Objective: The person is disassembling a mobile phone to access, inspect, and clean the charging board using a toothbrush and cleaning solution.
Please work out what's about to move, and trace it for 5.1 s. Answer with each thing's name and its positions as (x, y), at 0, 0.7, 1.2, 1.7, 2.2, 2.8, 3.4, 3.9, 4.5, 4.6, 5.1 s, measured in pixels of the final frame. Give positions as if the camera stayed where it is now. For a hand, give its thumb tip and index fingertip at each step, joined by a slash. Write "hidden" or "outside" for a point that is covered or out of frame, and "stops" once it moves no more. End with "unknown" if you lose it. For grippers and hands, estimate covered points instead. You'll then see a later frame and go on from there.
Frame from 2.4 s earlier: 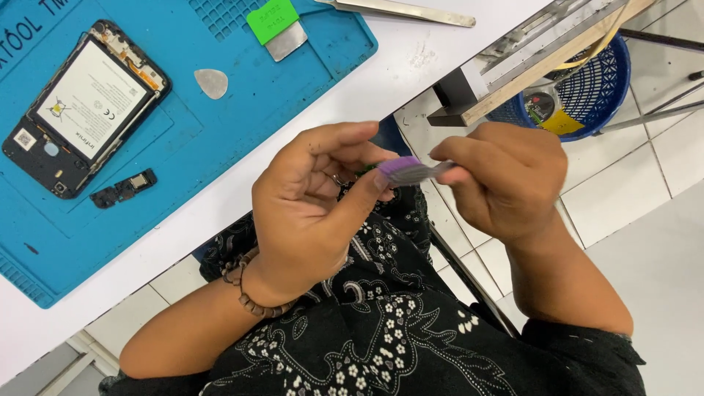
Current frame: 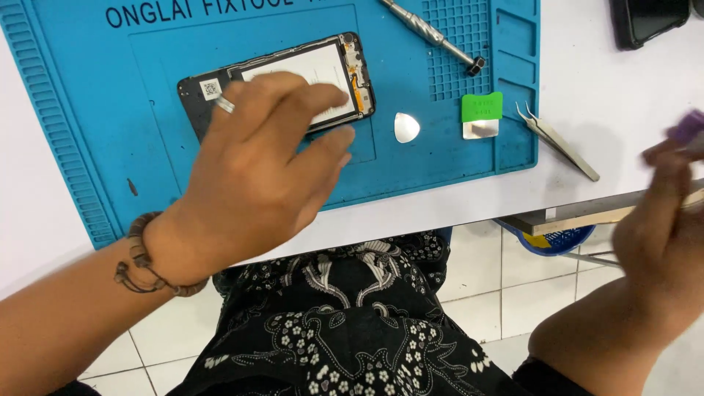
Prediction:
clear toothbrush with purple bristles: (684, 143) (409, 106) (391, 86) (399, 123) (399, 127) (382, 102) (388, 121) (582, 131) (674, 123) stops
opened phone with exposed battery: (276, 91) (281, 92) (287, 91) (283, 96) (282, 98) (287, 100) (288, 96) (285, 95) (279, 100) (280, 99) (268, 44)
left hand: (339, 135)/(334, 130) (316, 136)/(308, 67) (317, 133)/(312, 74) (315, 132)/(310, 75) (315, 132)/(311, 74) (317, 125)/(312, 74) (316, 126)/(316, 77) (319, 124)/(317, 65) (318, 135)/(311, 48) (314, 130)/(305, 62) (260, 14)/outside
right hand: (644, 161)/(624, 124) (420, 128)/(403, 88) (405, 116)/(389, 76) (405, 137)/(421, 144) (404, 134)/(424, 146) (389, 114)/(408, 129) (390, 125)/(410, 141) (580, 138)/(583, 142) (625, 92)/(641, 71) (528, 82)/(539, 55) outside

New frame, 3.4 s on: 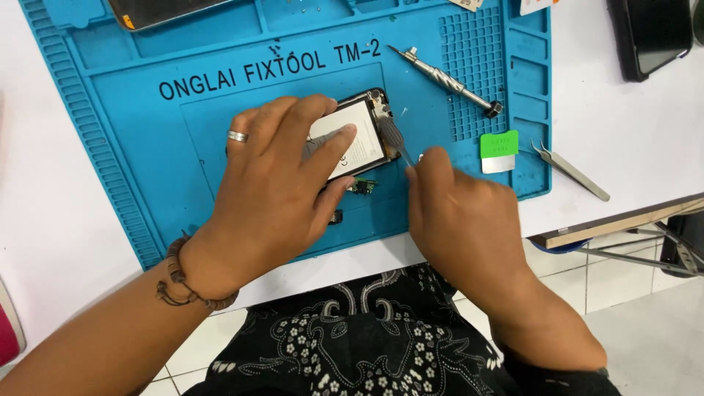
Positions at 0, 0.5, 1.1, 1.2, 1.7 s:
clear toothbrush with purple bristles: (411, 165) (592, 169) (678, 170) stops
opened phone with exposed battery: (318, 145) (327, 147) (319, 154) (319, 156) (298, 137)
left hand: (346, 175)/(347, 136) (350, 175)/(350, 129) (348, 182)/(343, 111) (345, 178)/(339, 127) (319, 124)/(320, 66)
right hand: (412, 167)/(432, 182) (591, 175)/(594, 179) (632, 138)/(647, 121) (543, 136)/(553, 116) (355, 77)/(374, 70)

